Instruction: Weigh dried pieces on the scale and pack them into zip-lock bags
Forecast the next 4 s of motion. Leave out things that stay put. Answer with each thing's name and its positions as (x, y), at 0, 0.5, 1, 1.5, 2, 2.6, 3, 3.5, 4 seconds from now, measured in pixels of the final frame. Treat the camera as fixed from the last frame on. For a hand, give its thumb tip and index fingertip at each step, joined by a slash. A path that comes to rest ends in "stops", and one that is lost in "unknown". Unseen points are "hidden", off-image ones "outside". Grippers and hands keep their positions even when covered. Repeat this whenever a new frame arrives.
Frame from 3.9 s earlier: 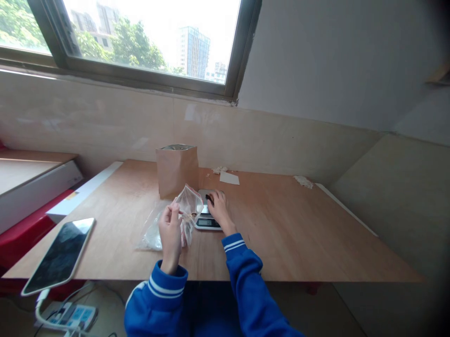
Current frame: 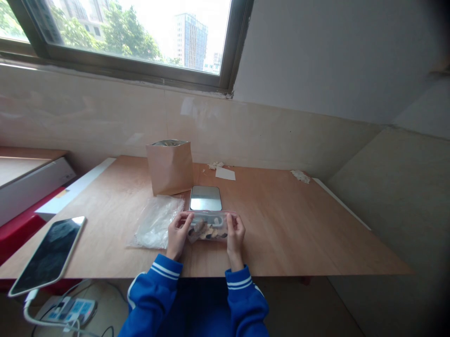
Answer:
right hand: (230, 214)/(226, 216) (230, 214)/(226, 214) (224, 215)/(222, 214) (224, 214)/(221, 214) (225, 216)/(220, 216) (225, 216)/(222, 215) (225, 216)/(222, 216) (219, 218)/(218, 217) (221, 218)/(219, 218)

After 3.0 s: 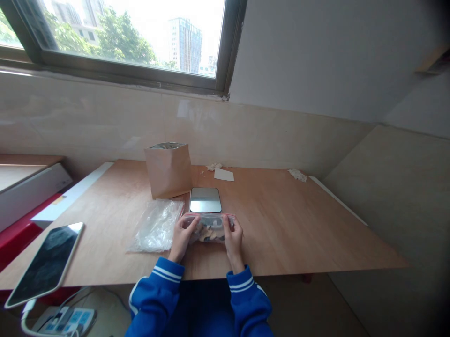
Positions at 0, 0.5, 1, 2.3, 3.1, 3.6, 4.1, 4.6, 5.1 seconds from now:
clear zip-lock bag: (210, 229) (208, 231) (209, 231) (205, 236) (205, 234) (205, 233) (206, 233) (208, 233) (224, 234)
small bunch of dried slices: (209, 233) (208, 235) (209, 237) (206, 240) (206, 238) (206, 237) (207, 238) (209, 239) (226, 242)
left hand: (199, 218)/(199, 216) (199, 219)/(198, 217) (201, 220)/(201, 218) (202, 222)/(201, 224) (204, 222)/(203, 224) (195, 220)/(198, 224) (185, 214)/(195, 225) (184, 212)/(196, 221) (197, 219)/(211, 229)
right hand: (225, 217)/(221, 217) (218, 219)/(218, 218) (221, 219)/(219, 219) (208, 220)/(206, 226) (208, 223)/(206, 226) (211, 221)/(209, 226) (217, 220)/(212, 226) (224, 222)/(222, 227) (252, 215)/(243, 222)

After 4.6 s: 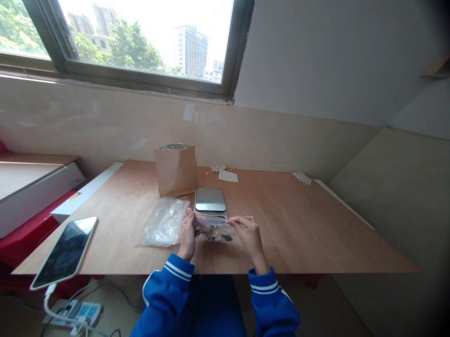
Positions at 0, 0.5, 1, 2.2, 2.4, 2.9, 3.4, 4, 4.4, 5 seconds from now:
clear zip-lock bag: (214, 229) (229, 231) (246, 218) (245, 200) stops
brown paper pouch with red label: (176, 170) (176, 170) (176, 170) (176, 170) (177, 169) (185, 187) (183, 191) (182, 190) (184, 188) (188, 187)
small bunch of dried slices: (214, 235) (231, 238) (248, 220) (244, 202) stops
handful of pale dried slices: hidden hidden hidden hidden hidden hidden hidden hidden (194, 201) (204, 193)
left hand: (191, 209)/(202, 218) (204, 216)/(217, 226) (205, 224)/(212, 240) (175, 163)/(177, 155) (164, 145)/(166, 143) (177, 188)/(173, 195) (180, 201)/(181, 201) (176, 196)/(179, 196) (181, 193)/(182, 193) (185, 191)/(187, 190)
right hand: (229, 220)/(227, 224) (256, 214)/(248, 221) (257, 203)/(267, 198) (246, 204)/(247, 195) (249, 204)/(249, 195) (190, 204)/(176, 194) (184, 200)/(181, 195) (186, 202)/(178, 193) (190, 205)/(183, 197) (207, 194)/(210, 185)

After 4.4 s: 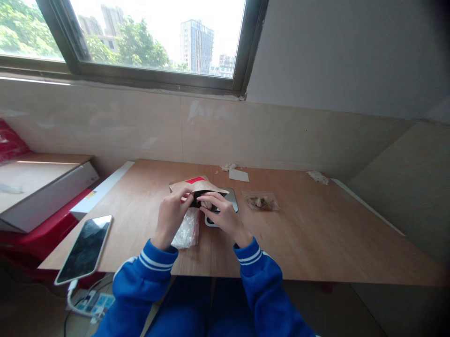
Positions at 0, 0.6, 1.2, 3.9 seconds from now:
handful of pale dried slices: (207, 203) (218, 193) (225, 194) (225, 194)
left hand: (194, 194)/(195, 194) (197, 192)/(200, 191) (185, 185)/(185, 185) (185, 199)/(184, 195)
right hand: (203, 207)/(196, 199) (221, 197)/(224, 187) (230, 193)/(229, 187) (190, 197)/(186, 192)

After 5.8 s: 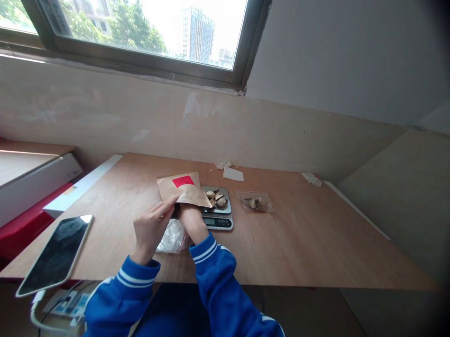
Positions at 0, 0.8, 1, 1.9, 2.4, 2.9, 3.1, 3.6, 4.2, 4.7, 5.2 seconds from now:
brown paper pouch with red label: (183, 191) (183, 189) (184, 190) (185, 189) (182, 190) (182, 189) (182, 189) (182, 189) (177, 172) stops
round brown dried slice: hidden hidden (205, 207) (222, 204) (222, 204) (222, 204) (222, 204) (222, 204) (222, 204) (242, 205) (247, 215)
long pale dried slice: hidden hidden hidden hidden hidden hidden hidden (186, 214) (230, 201) (235, 205) (222, 205)
left hand: (172, 206)/(175, 196) (176, 199)/(178, 191) (174, 197)/(175, 190) (175, 199)/(176, 192) (171, 203)/(173, 197) (172, 203)/(174, 197) (171, 202)/(173, 196) (170, 190)/(169, 186) (163, 159)/(162, 158) (165, 162)/(163, 162) (164, 163)/(162, 164)
right hand: (174, 199)/(174, 188) (188, 209)/(183, 205) (214, 211)/(213, 207) (200, 222)/(188, 216) (178, 203)/(173, 196) (180, 202)/(176, 194) (185, 209)/(178, 207) (194, 222)/(187, 212) (231, 200)/(231, 195) (240, 202)/(241, 199) (246, 211)/(243, 206)

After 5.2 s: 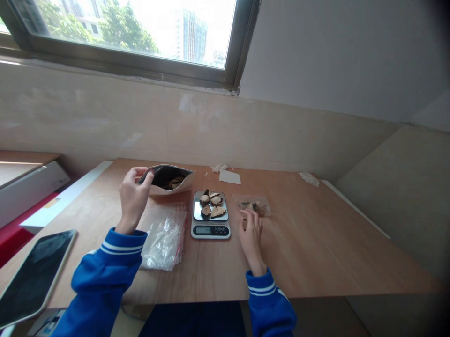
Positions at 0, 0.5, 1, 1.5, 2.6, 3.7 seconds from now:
brown paper pouch with red label: (168, 181) (168, 179) (177, 191) (175, 195) (177, 197) (176, 201)
dark-rimmed dried slice: (206, 212) (206, 212) (206, 211) (231, 215) (239, 223) (239, 223)
left hand: (152, 171)/(150, 172) (150, 172)/(147, 170) (162, 190)/(159, 192) (162, 196)/(160, 198) (171, 215)/(169, 219) (164, 221)/(162, 226)
right hand: (244, 218)/(240, 212) (245, 225)/(243, 219) (206, 217)/(205, 205) (230, 215)/(230, 209) (179, 204)/(176, 200) (163, 211)/(162, 200)

